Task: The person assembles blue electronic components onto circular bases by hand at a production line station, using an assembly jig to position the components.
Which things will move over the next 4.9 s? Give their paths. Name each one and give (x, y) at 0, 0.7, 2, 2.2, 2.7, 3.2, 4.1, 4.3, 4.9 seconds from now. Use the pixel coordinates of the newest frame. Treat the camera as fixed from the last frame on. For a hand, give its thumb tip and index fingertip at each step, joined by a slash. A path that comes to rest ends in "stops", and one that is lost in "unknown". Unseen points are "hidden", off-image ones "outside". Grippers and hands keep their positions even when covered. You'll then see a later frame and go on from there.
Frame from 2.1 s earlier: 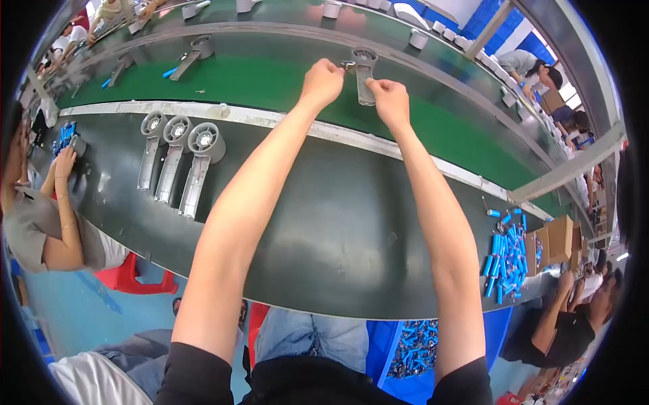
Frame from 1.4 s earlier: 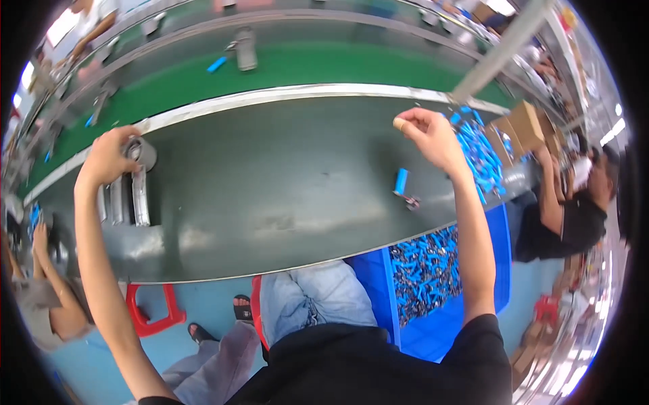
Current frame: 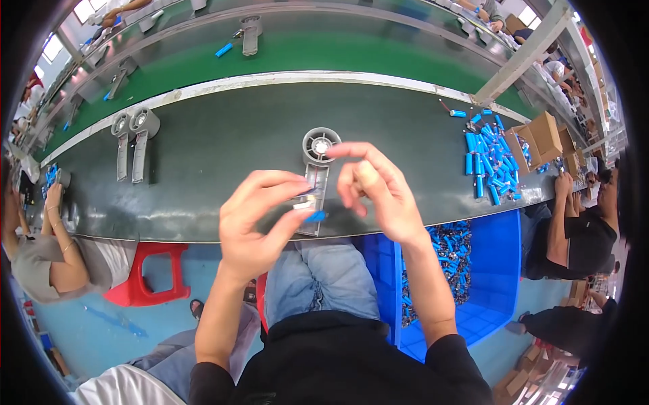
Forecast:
blue battery with wired circuit board: (312, 212) (292, 187) (302, 217) stops
left hand: (301, 212)/(307, 188) (309, 198)/(312, 185) (306, 194)/(310, 168) (307, 194)/(312, 167) (308, 195)/(311, 170) (304, 197)/(310, 172) (298, 202)/(311, 178) stops
right hand: (344, 181)/(329, 149) (324, 175)/(327, 179) (321, 187)/(321, 185) (320, 186)/(319, 185) (320, 185)/(318, 185) (318, 187)/(317, 183) stops

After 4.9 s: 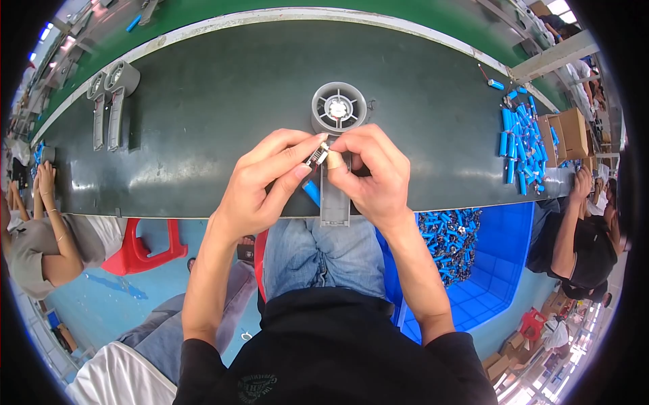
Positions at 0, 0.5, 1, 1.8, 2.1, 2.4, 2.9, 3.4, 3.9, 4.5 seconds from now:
grey handheld fan housing: (337, 147) (337, 147) (337, 147) (334, 147) (329, 28) outside outside stops
blue battery with wired circuit board: (312, 185) (313, 187) (311, 191) (301, 179) (295, 73) outside outside stops
grey handheld fan housing: hidden hidden hidden hidden hidden hidden (523, 31) (515, 38) (482, 5) (401, 137)
left hand: (304, 166)/(321, 139) (302, 168)/(322, 142) (302, 172)/(322, 149) (295, 149)/(315, 136) (276, 23)/(300, 28) outside (282, 0)/outside (307, 41)/(301, 35) (313, 31)/(305, 24) (371, 100)/(371, 68)
right hand: (329, 153)/(338, 144) (328, 152)/(335, 148) (330, 157)/(336, 153) (340, 167)/(353, 154) (337, 46)/(344, 48) outside outside (513, 50)/(527, 54) (473, 24)/(483, 31) (359, 199)/(388, 159)

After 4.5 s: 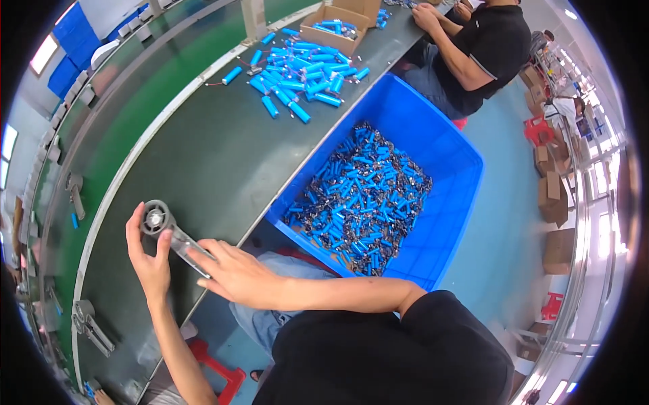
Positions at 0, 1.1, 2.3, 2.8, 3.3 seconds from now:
grey handheld fan housing: (173, 235) (148, 269) stops
handful of blue batteries with circuit boards: (335, 208) (335, 208) (333, 205) (340, 203) (387, 179)
left hand: (158, 223)/(144, 203) (330, 193)/(320, 193) (341, 209)/(316, 207) (351, 209)/(329, 206) (403, 185)/(375, 178)
right hand: (204, 282)/(191, 245) (347, 214)/(358, 224) (346, 206)/(348, 225) (354, 207)/(340, 212) (407, 187)/(388, 185)

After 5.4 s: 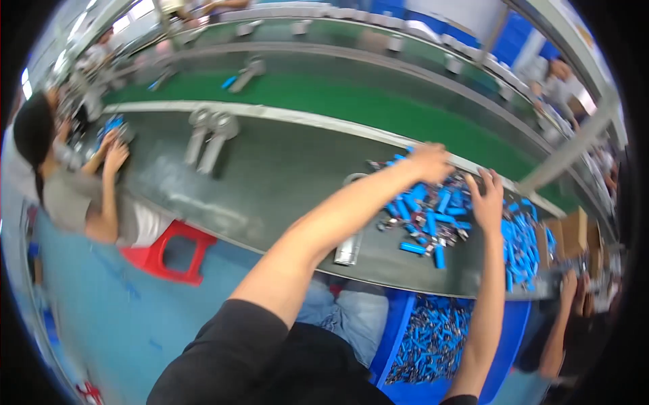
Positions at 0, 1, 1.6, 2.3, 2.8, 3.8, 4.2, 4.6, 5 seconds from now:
blue battery with wired circuit board: hidden hidden (397, 205) (316, 225) (336, 231) (325, 210) (323, 224) (314, 228) (328, 224)
left hand: (448, 173)/(442, 163) (322, 179)/(323, 165) (331, 206)/(336, 179) (329, 227)/(327, 220) (347, 234)/(340, 227) (323, 213)/(331, 192) (325, 214)/(331, 201) (326, 212)/(330, 202) (333, 231)/(342, 206)
right hand: (466, 181)/(475, 177) (498, 184)/(500, 174) (404, 216)/(420, 161) (350, 217)/(357, 218) (351, 213)/(350, 215) (341, 219)/(343, 215) stops

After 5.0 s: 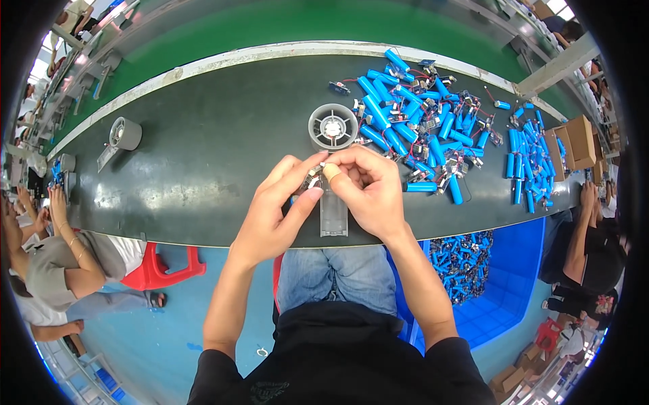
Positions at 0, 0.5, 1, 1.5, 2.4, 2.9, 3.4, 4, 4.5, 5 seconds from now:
blue battery with wired circuit board: (311, 184) (305, 203) (303, 203) (301, 203) (302, 204) (301, 206) (300, 207) (300, 212) (302, 207) (305, 204)
left hand: (320, 192)/(323, 155) (311, 198)/(320, 159) (302, 194)/(309, 155) (298, 194)/(313, 163) (300, 190)/(312, 163) (299, 191)/(314, 164) (301, 193)/(314, 166) (297, 195)/(313, 169) (298, 191)/(314, 168) (300, 190)/(318, 165)
right hand: (330, 172)/(327, 166) (328, 176)/(324, 169) (325, 176)/(321, 170) (325, 174)/(320, 169) (324, 177)/(327, 166) (325, 179)/(329, 171) (325, 179)/(330, 172) (322, 180)/(326, 173) (322, 177)/(327, 172) (342, 194)/(356, 184)

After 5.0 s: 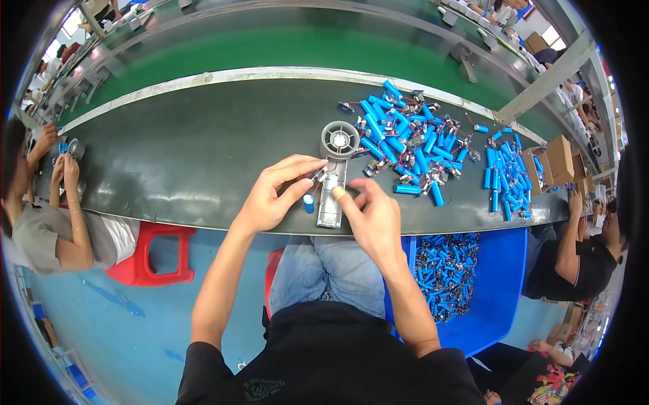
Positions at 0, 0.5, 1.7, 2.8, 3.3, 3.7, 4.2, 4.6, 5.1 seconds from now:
grey handheld fan housing: (335, 170) (348, 123) (278, 33) stops
blue battery with wired circuit board: (310, 197) (310, 148) (249, 44) stops
grey handheld fan housing: (464, 60) (464, 60) (435, 46) (325, 169) stops
blue battery with wired circuit board: hidden hidden hidden (464, 153) (458, 152) (305, 195) (307, 185) (308, 180) (309, 174)
left hand: (309, 183)/(325, 164) (305, 137)/(320, 111) (277, 31)/(277, 28) (328, 152)/(328, 116) (345, 149)/(350, 118) (308, 182)/(313, 151) (322, 179)/(320, 181) (320, 179)/(320, 173) (305, 182)/(314, 159)
right hand: (341, 193)/(352, 187) (355, 151)/(360, 145) (421, 59)/(422, 64) (474, 157)/(483, 149) (469, 162)/(478, 139) (360, 175)/(361, 154) (338, 186)/(334, 174) (336, 175)/(330, 163) (325, 178)/(327, 168)

